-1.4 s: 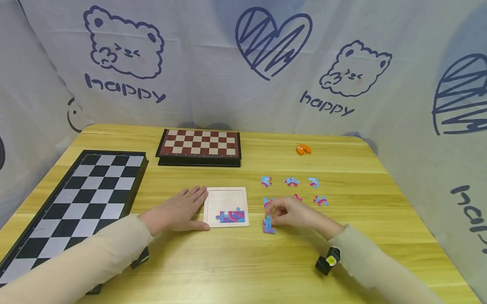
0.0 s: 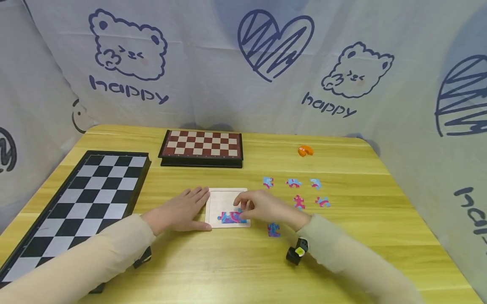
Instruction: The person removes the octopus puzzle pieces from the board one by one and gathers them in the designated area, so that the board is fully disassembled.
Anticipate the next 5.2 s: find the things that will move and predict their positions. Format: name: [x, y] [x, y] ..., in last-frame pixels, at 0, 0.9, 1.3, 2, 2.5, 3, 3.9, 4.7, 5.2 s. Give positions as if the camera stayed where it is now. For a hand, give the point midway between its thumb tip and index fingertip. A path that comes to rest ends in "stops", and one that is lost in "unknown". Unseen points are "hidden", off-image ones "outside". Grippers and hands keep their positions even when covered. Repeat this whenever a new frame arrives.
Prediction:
blue and pink edge puzzle piece: [228, 218] [227, 217] [227, 217] [233, 212] [273, 216] [304, 228] stops
right hand: [236, 209] [232, 213] [230, 211] [237, 207] [273, 209] [301, 219] [286, 207] [241, 210] [239, 211]

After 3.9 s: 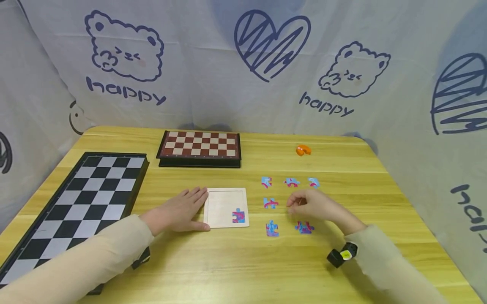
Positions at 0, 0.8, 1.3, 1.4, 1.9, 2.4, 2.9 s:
pink and blue corner puzzle piece: [239, 217] [239, 217] [239, 216] [239, 216] [239, 216] [263, 209] hidden
right hand: [284, 207] [239, 210] [237, 211] [237, 211] [239, 206] [264, 199] unknown

